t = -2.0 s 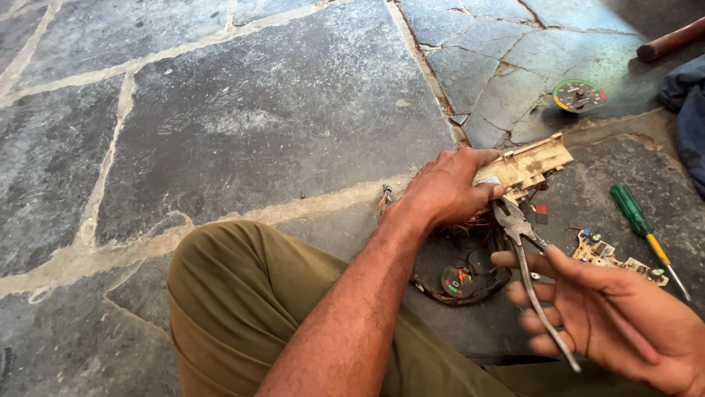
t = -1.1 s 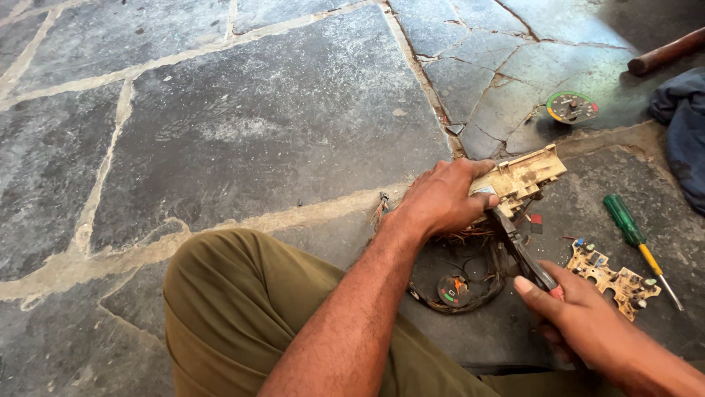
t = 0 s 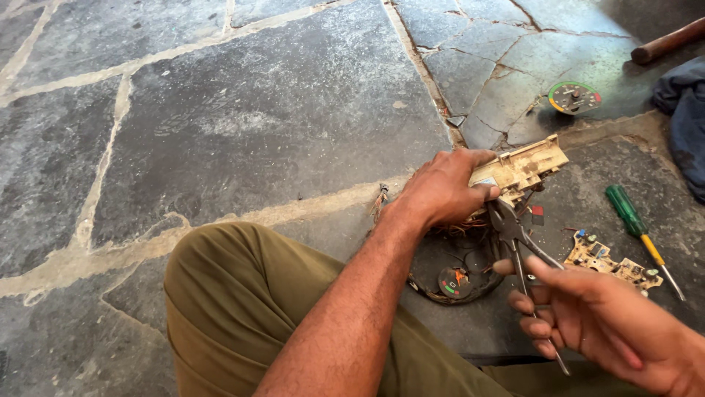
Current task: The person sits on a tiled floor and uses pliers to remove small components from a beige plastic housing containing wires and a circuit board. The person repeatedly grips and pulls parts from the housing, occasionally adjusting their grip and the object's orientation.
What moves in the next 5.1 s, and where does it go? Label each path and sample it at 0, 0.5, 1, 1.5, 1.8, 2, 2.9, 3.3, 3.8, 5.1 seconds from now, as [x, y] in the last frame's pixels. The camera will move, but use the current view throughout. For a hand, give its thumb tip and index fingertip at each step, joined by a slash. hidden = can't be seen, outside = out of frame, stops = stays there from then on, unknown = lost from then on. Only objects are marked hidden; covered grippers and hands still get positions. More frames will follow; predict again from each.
right hand: [532, 265]/[510, 281] [534, 258]/[504, 278] [537, 263]/[515, 283] [531, 265]/[511, 285] [522, 270]/[522, 287] [525, 276]/[525, 297] [525, 266]/[516, 283] [533, 256]/[499, 278] [529, 276]/[528, 292] [528, 276]/[523, 297]

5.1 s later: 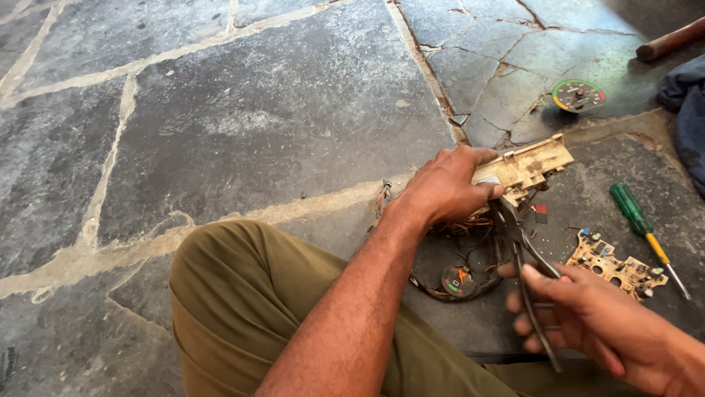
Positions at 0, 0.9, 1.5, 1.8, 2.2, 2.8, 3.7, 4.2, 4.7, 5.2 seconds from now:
left hand: [500, 191]/[494, 153] [496, 160]/[476, 174] [494, 158]/[473, 177] [494, 159]/[472, 179] [491, 156]/[473, 178] [491, 152]/[476, 170] [483, 154]/[464, 173] [485, 152]/[466, 172] [486, 152]/[465, 170] [511, 181]/[471, 164]
right hand: [529, 273]/[525, 294] [522, 270]/[512, 278] [526, 263]/[502, 275] [515, 271]/[518, 287] [516, 275]/[519, 273] [520, 259]/[506, 274] [539, 261]/[488, 268] [524, 266]/[506, 268] [522, 261]/[499, 272] [525, 255]/[492, 266]

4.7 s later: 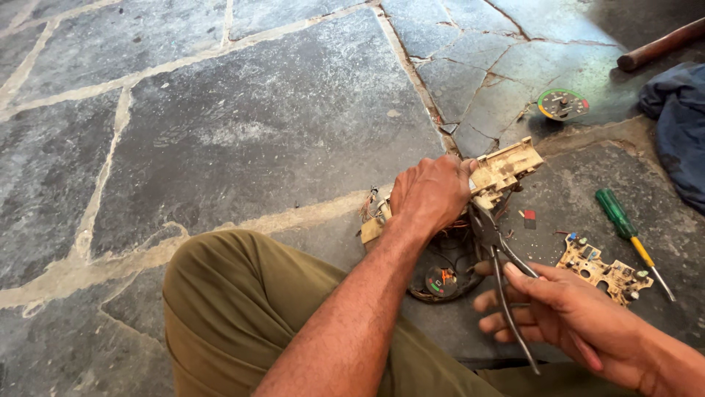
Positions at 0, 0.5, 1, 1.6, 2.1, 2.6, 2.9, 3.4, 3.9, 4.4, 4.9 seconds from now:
left hand: [475, 162]/[455, 179] [499, 189]/[461, 173] [495, 195]/[470, 168] [495, 196]/[462, 171] stops
right hand: [512, 267]/[490, 278] [514, 261]/[483, 272] [510, 260]/[481, 273] [507, 273]/[507, 288] [513, 263]/[488, 272] [522, 261]/[481, 272] [503, 274]/[501, 282] [501, 276]/[501, 286] [506, 269]/[494, 285] [521, 259]/[483, 274] [518, 255]/[479, 271]

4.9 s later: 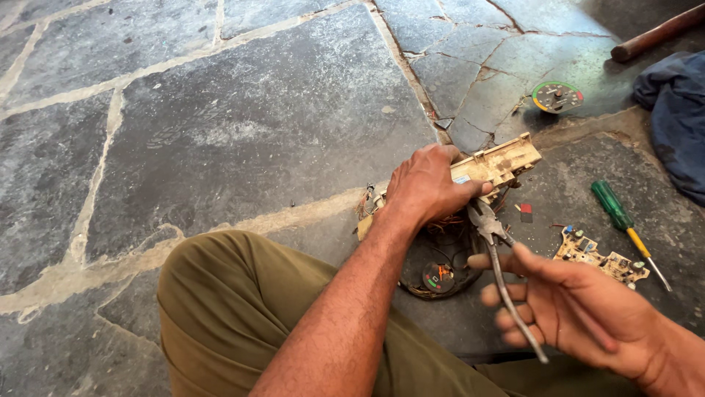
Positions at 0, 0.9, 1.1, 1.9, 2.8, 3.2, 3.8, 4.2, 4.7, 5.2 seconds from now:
right hand: [515, 249]/[476, 266] [507, 258]/[484, 271] [511, 255]/[471, 271] [516, 248]/[472, 264] [503, 270]/[498, 284] [503, 262]/[490, 275] [500, 261]/[486, 273] [509, 256]/[479, 271] [511, 259]/[481, 274] [507, 263]/[487, 273]

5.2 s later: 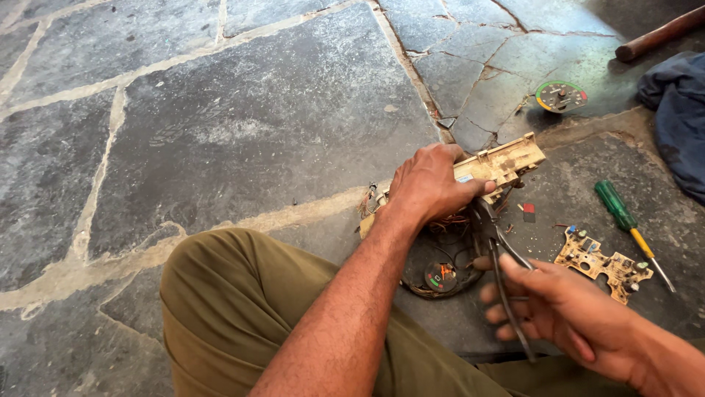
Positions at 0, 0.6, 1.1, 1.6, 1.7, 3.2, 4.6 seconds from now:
left hand: [492, 187]/[464, 165] [493, 186]/[464, 165] [491, 187]/[464, 165] [490, 186]/[462, 166] [490, 187]/[462, 167] [492, 188]/[462, 168] [473, 159]/[463, 166]
right hand: [507, 262]/[487, 271] [508, 259]/[488, 277] [499, 264]/[498, 284] [493, 270]/[506, 282] [507, 263]/[488, 272] [507, 262]/[494, 277] [499, 267]/[504, 282]

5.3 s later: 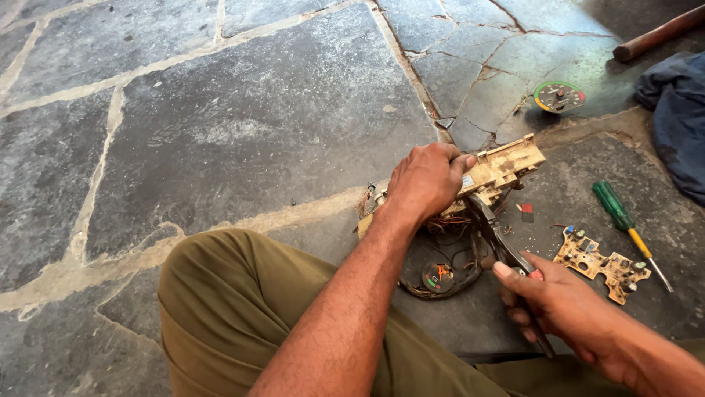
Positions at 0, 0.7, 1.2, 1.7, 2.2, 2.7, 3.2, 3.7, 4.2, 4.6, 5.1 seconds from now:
metal pliers with red grip: [499, 246] [500, 247] [498, 247] [499, 246] [498, 246] [497, 246] [497, 246] [499, 246] [498, 246] [498, 247] [485, 272]
beige plastic housing with wires: [474, 179] [475, 179] [473, 179] [474, 178] [473, 178] [474, 177] [473, 179] [473, 178] [471, 178] [475, 177] [459, 181]
left hand: [472, 158]/[464, 161] [475, 159]/[466, 162] [473, 158]/[465, 162] [474, 158]/[465, 160] [473, 160]/[464, 162] [473, 158]/[465, 160] [473, 158]/[464, 162] [473, 159]/[464, 161] [470, 159]/[463, 163] [481, 166]/[460, 164] [477, 197]/[442, 179]
right hand: [495, 270]/[511, 291] [498, 265]/[498, 284] [498, 272]/[503, 287] [507, 255]/[474, 266] [511, 257]/[475, 270] [509, 264]/[486, 272] [498, 266]/[496, 282] [491, 271]/[505, 288] [491, 271]/[498, 265] [496, 276]/[508, 255] [501, 307]/[513, 288]

